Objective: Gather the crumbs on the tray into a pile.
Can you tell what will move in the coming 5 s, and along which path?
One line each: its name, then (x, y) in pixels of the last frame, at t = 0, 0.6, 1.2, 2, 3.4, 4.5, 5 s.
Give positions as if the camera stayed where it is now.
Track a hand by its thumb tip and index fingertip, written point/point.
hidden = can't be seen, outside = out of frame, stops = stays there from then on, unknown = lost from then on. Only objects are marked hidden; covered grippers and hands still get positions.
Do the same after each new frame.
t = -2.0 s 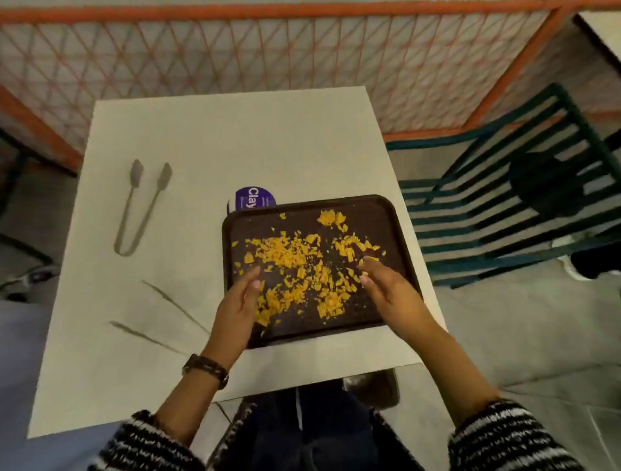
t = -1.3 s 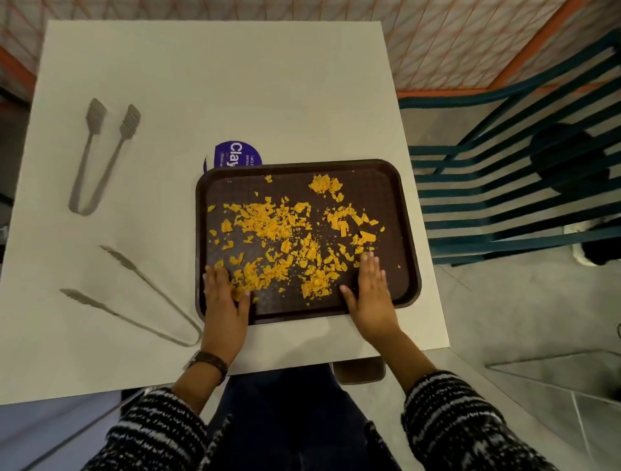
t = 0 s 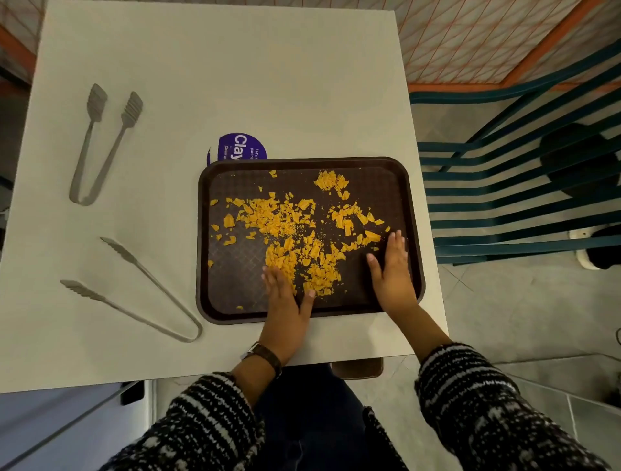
left hand: (313, 287)/(274, 261) (267, 271)/(234, 247) (248, 240)/(216, 220) (248, 210)/(219, 191) (277, 190)/(259, 166) (317, 194)/(307, 169) (245, 198)/(225, 176)
right hand: (368, 254)/(393, 232) (369, 235)/(391, 212) (343, 237)/(360, 210) (347, 221)/(362, 197) (315, 213)/(321, 188) (346, 187)/(362, 168) (293, 204)/(293, 183)

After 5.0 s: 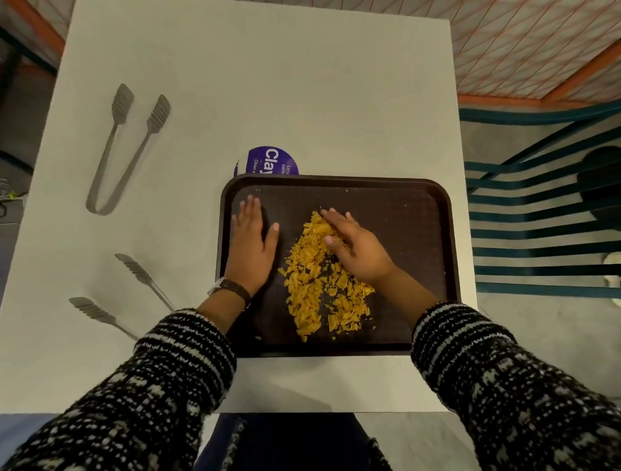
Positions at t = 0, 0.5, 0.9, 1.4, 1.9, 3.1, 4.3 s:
yellow chip crumbs: (321, 278) (332, 288) (324, 281) (333, 276) (321, 276) (329, 274) (328, 277)
left hand: (274, 222)/(253, 195) (334, 256)/(321, 222) (274, 260)/(242, 237) (319, 268)/(298, 238) (270, 286)/(242, 254) (303, 284)/(269, 261) (232, 307)/(224, 273)
right hand: (326, 236)/(326, 209) (319, 233)/(318, 210) (315, 218)/(317, 195) (359, 262)/(368, 236) (322, 291)/(349, 258) (373, 311)/(408, 293) (336, 384)/(308, 336)

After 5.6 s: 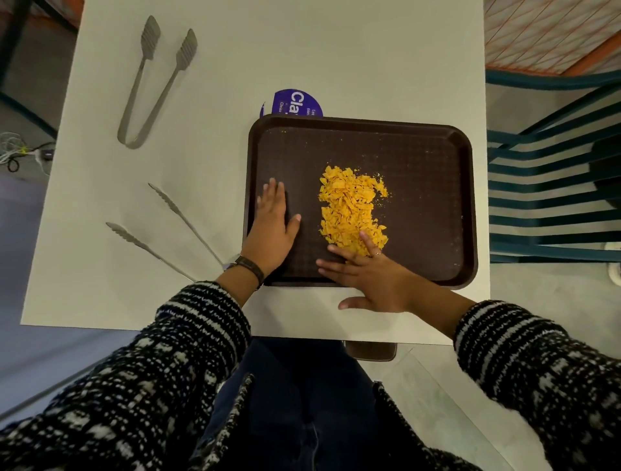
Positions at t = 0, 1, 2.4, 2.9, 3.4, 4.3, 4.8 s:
yellow chip crumbs: (350, 208) (354, 207) (364, 212) (359, 214) (362, 217) (363, 215) (387, 209)
left hand: (297, 211)/(278, 180) (300, 206)/(268, 183) (327, 199)/(318, 170) (300, 234)/(291, 200) (298, 239)/(283, 207) (313, 229)/(299, 200) (359, 196)/(369, 192)
right hand: (336, 303)/(320, 266) (351, 227)/(371, 197) (369, 189)/(358, 176) (325, 273)/(370, 207) (354, 257)/(395, 202) (368, 260)/(388, 190) (363, 218)/(366, 185)

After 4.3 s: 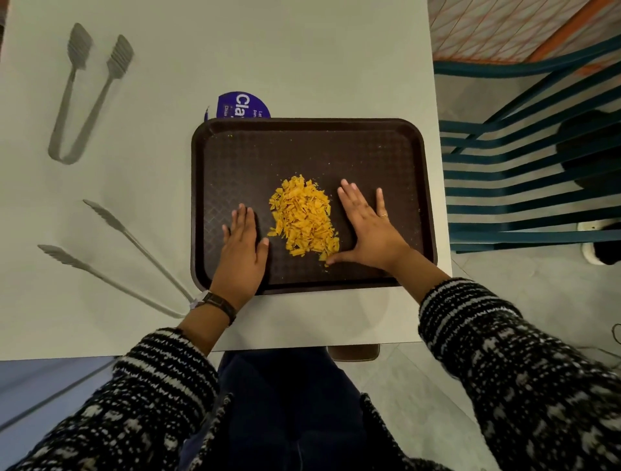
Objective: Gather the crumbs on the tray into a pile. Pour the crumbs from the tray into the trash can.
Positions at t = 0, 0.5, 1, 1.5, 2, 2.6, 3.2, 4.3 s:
brown plastic tray: (312, 204) (312, 204) (312, 204) (312, 204) (312, 207) (340, 262) (335, 458) (309, 367)
yellow chip crumbs: (304, 217) (310, 210) (310, 210) (310, 210) (297, 227) (343, 330) outside (304, 434)
left hand: (265, 235)/(248, 206) (301, 198)/(314, 192) (297, 185)/(303, 181) (311, 186)/(306, 211) (211, 208)/(191, 195) (203, 261)/(220, 264) outside (229, 386)/(235, 378)
right hand: (324, 261)/(339, 188) (305, 220)/(309, 186) (330, 153)/(306, 142) (322, 203)/(338, 227) (434, 263)/(450, 240) (487, 330)/(499, 302) (491, 454)/(495, 426) (297, 397)/(297, 374)

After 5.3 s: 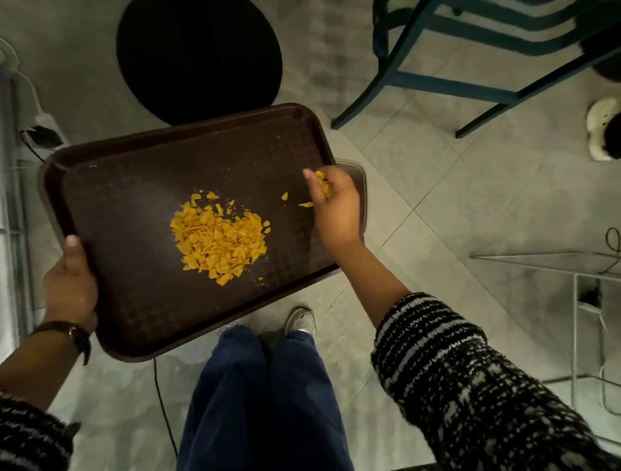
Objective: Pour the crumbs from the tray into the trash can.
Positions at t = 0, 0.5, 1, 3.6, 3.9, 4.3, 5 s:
brown plastic tray: hidden hidden (186, 245) (187, 244) (213, 233) (247, 217) (243, 224)
yellow chip crumbs: hidden hidden (199, 254) (194, 245) (219, 236) (233, 224) (234, 226)
right hand: (308, 172)/(314, 187) (333, 162)/(337, 168) (331, 171)/(328, 166) (339, 189)/(341, 187) (278, 194)/(284, 175) (194, 252)/(220, 184) (227, 226)/(229, 215)

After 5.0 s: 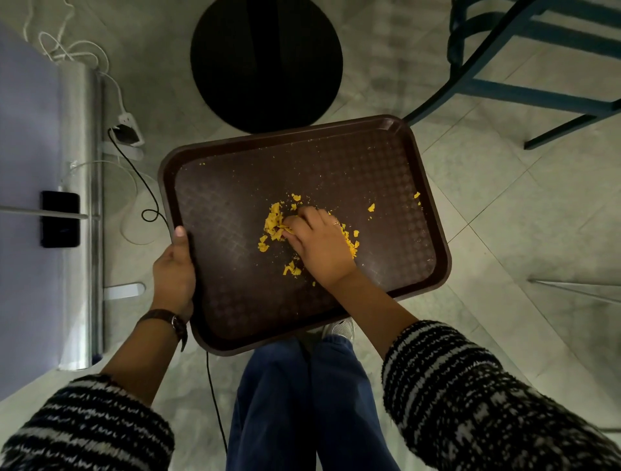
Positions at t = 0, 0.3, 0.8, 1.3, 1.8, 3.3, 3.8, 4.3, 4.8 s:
brown plastic tray: (305, 233) (291, 225) (254, 232) (234, 247) (281, 239) (300, 249) (262, 235) (232, 252) (269, 240)
yellow chip crumbs: (295, 234) (295, 227) (270, 234) (256, 242) (297, 236) (316, 235) (285, 223) (260, 237) (294, 225)
left hand: (180, 225)/(201, 242) (169, 222)/(191, 243) (134, 228)/(145, 248) (118, 244)/(131, 262) (162, 232)/(179, 253) (182, 247)/(203, 266) (144, 236)/(158, 252) (122, 258)/(136, 281) (156, 239)/(176, 261)
right hand: (290, 233)/(292, 223) (311, 196)/(312, 202) (400, 174)/(391, 181) (383, 197)/(389, 201) (343, 209)/(355, 192) (347, 208)/(350, 196) (414, 188)/(403, 179) (397, 211)/(395, 207) (367, 188)/(369, 180)

